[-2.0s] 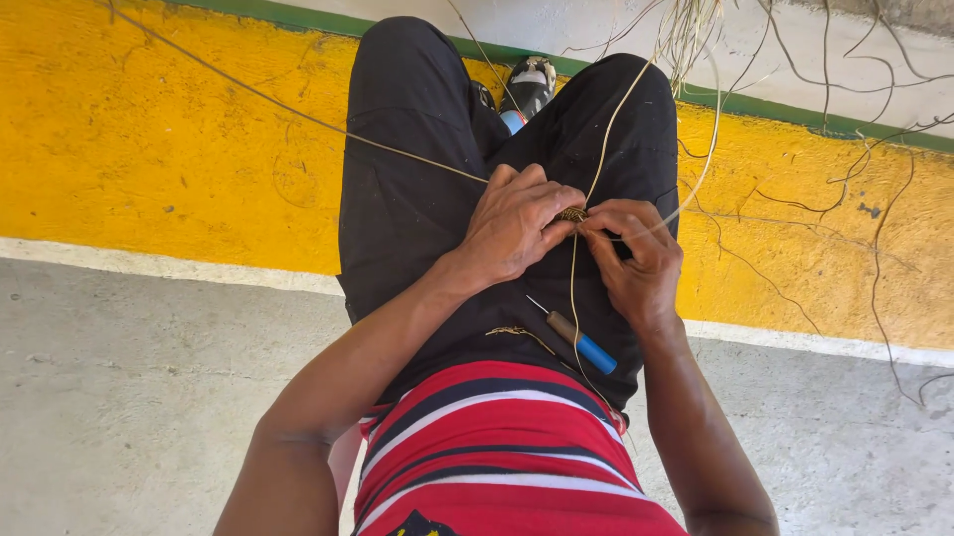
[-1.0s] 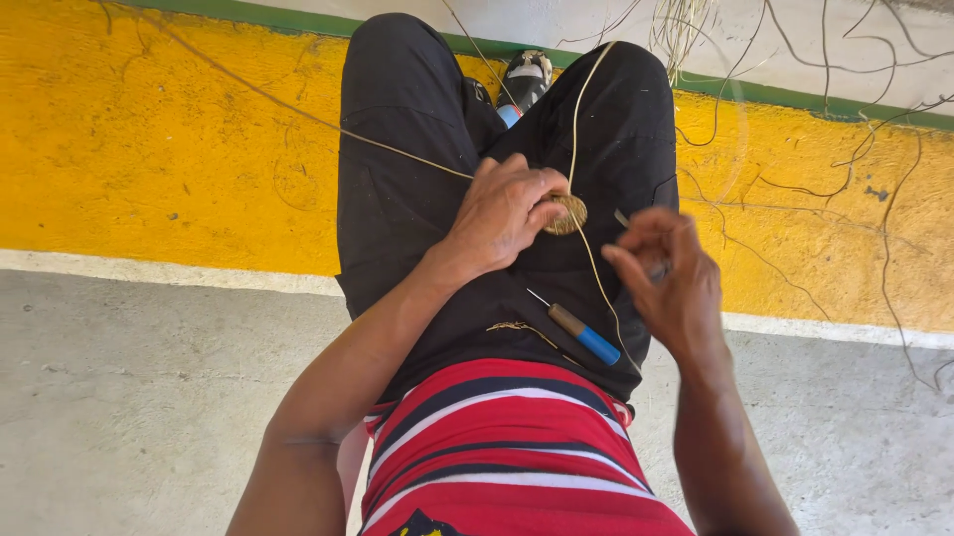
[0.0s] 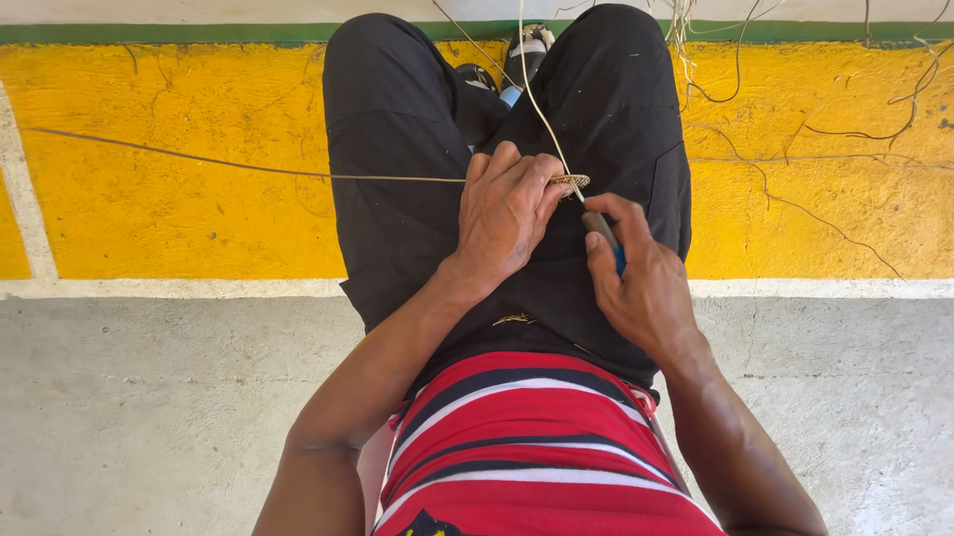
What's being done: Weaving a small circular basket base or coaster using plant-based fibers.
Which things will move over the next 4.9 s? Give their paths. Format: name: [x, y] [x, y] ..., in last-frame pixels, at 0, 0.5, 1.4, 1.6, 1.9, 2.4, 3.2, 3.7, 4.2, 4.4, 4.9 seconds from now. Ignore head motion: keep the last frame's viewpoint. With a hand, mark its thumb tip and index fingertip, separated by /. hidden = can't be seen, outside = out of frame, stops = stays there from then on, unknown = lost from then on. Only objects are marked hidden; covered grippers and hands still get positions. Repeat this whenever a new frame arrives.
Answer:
small woven fiber disc with trailing strands: [568, 180] [569, 185] [573, 185] [574, 186] [573, 183] [569, 194] [572, 199] [566, 202] [567, 207] [568, 204] [572, 211]
awl with blue and brown handle: [604, 238] [603, 241] [615, 239] [615, 242] [606, 233] [613, 231] [605, 252] [614, 245] [598, 255] [602, 251] [604, 262]
left hand: [571, 188]/[560, 176] [569, 191]/[560, 179] [579, 193]/[564, 171] [580, 196]/[565, 172] [576, 198]/[567, 175] [548, 191]/[528, 175] [575, 213]/[578, 198] [572, 220]/[579, 192] [571, 220]/[574, 203] stops
right hand: [592, 239]/[596, 203] [587, 239]/[593, 204] [599, 239]/[601, 202] [598, 238]/[600, 201] [591, 233]/[594, 195] [607, 225]/[602, 198] [589, 249]/[592, 210] [600, 240]/[598, 207] [581, 252]/[584, 213] [590, 248]/[586, 215] [586, 257]/[586, 218]

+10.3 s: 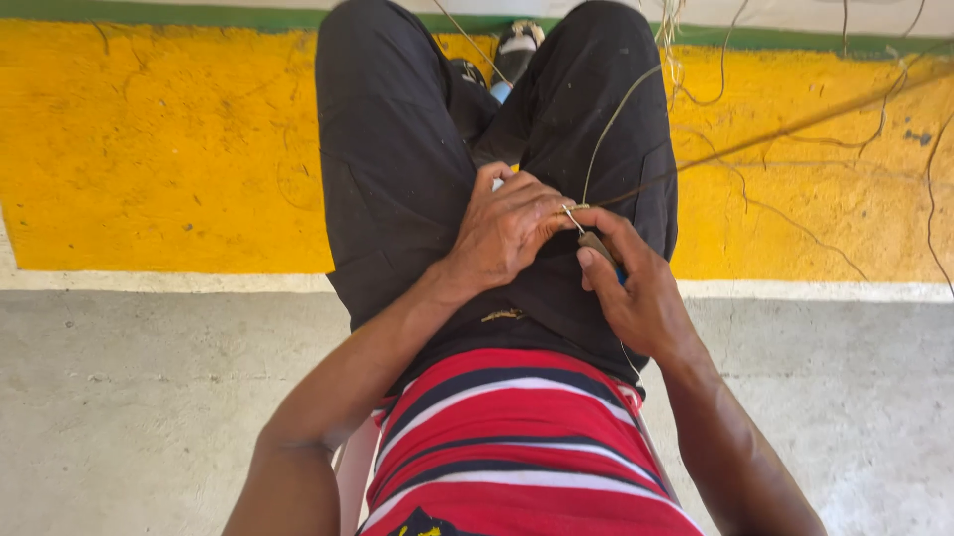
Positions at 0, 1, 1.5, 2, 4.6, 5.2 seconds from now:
small woven fiber disc with trailing strands: [569, 210] [550, 176] [555, 181] [556, 199] [552, 196] [546, 196]
awl with blue and brown handle: [599, 256] [550, 317] [562, 317] stops
left hand: [566, 219]/[572, 198] [552, 175]/[553, 157] [550, 184]/[555, 167] [546, 207]/[552, 190] [560, 195]/[556, 187] [553, 186]/[554, 185]
right hand: [583, 252]/[582, 210] [554, 347]/[549, 299] [579, 207]/[584, 187] [572, 215]/[576, 203] unknown

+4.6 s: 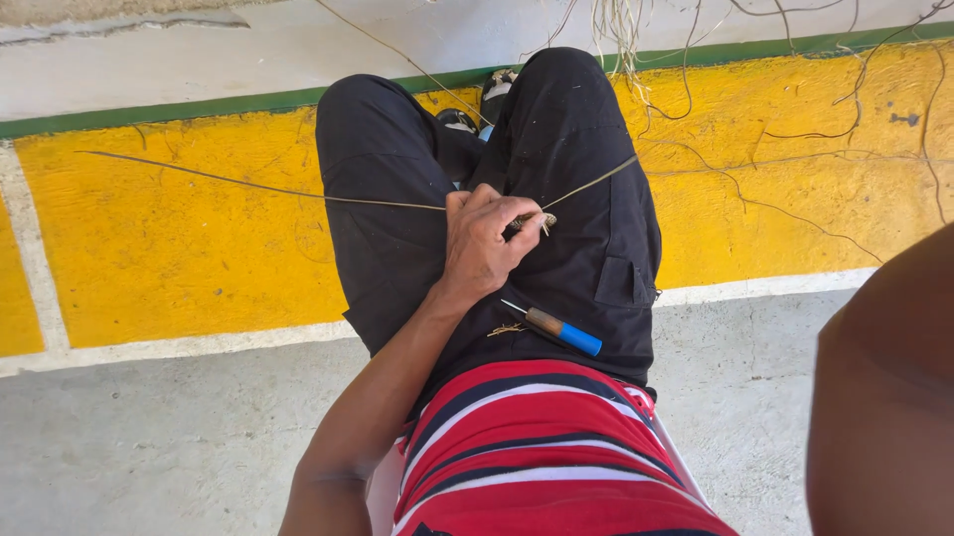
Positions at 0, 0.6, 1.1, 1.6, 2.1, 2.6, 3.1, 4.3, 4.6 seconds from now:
left hand: [542, 220]/[538, 213] [532, 212]/[536, 212] [532, 207]/[533, 207] [545, 223]/[538, 201] [545, 225]/[537, 201] [529, 225]/[541, 202] [530, 225]/[542, 204] [530, 243]/[552, 225] [529, 244]/[549, 225]

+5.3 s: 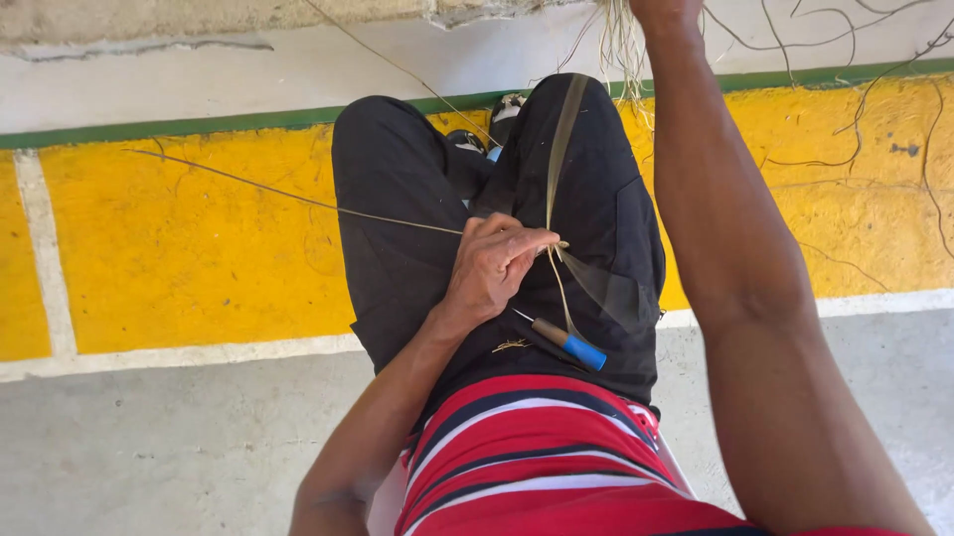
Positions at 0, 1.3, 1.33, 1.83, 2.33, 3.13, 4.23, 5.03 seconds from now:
small woven fiber disc with trailing strands: [550, 244] [545, 248] [543, 247] [550, 243] [533, 238] [529, 230] [527, 233] [525, 239]
left hand: [534, 257]/[554, 241] [538, 252]/[556, 242] [537, 252]/[555, 242] [533, 250]/[551, 243] [524, 231]/[526, 228] [524, 214]/[519, 229] [521, 234]/[527, 213] [521, 241]/[529, 211]

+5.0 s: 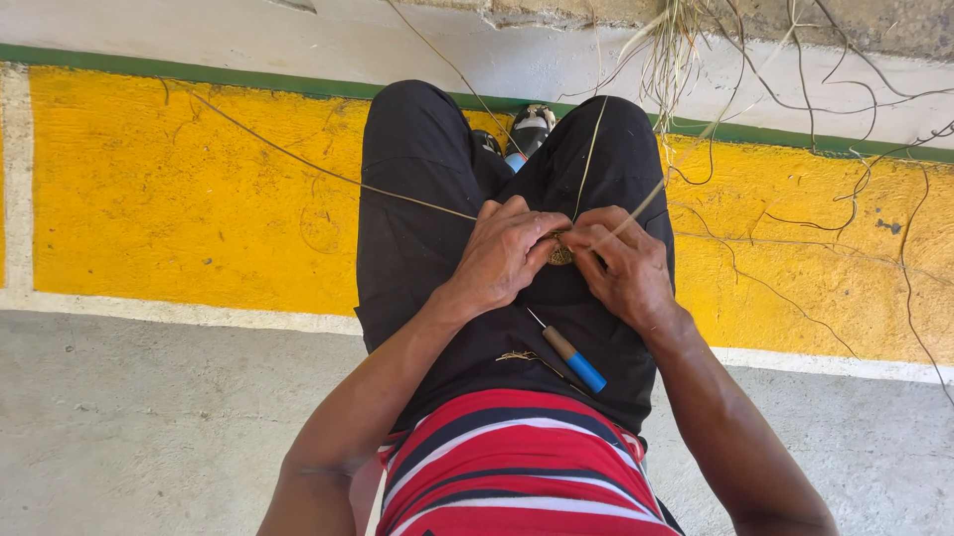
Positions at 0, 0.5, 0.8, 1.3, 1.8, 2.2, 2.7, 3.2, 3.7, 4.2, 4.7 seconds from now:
small woven fiber disc with trailing strands: [559, 249] [574, 265] [568, 268] [595, 311] [572, 257] [580, 257] [581, 261] [582, 263] [579, 262] [582, 265] [571, 264]
left hand: [554, 250]/[568, 223] [558, 263]/[572, 234] [558, 264]/[577, 240] [573, 310]/[599, 293] [555, 254]/[569, 235] [567, 265]/[580, 248] [570, 264]/[581, 253] [570, 268]/[589, 259] [566, 265]/[586, 253] [565, 271]/[587, 261] [560, 255]/[567, 250]
right hand: [573, 245]/[573, 235] [573, 229]/[564, 225] [617, 131]/[614, 133] [606, 83]/[600, 88] [583, 263]/[582, 243] [590, 268]/[593, 254] [605, 224]/[600, 223] [597, 228]/[588, 217] [583, 178]/[567, 172] outside/[634, 4] unknown

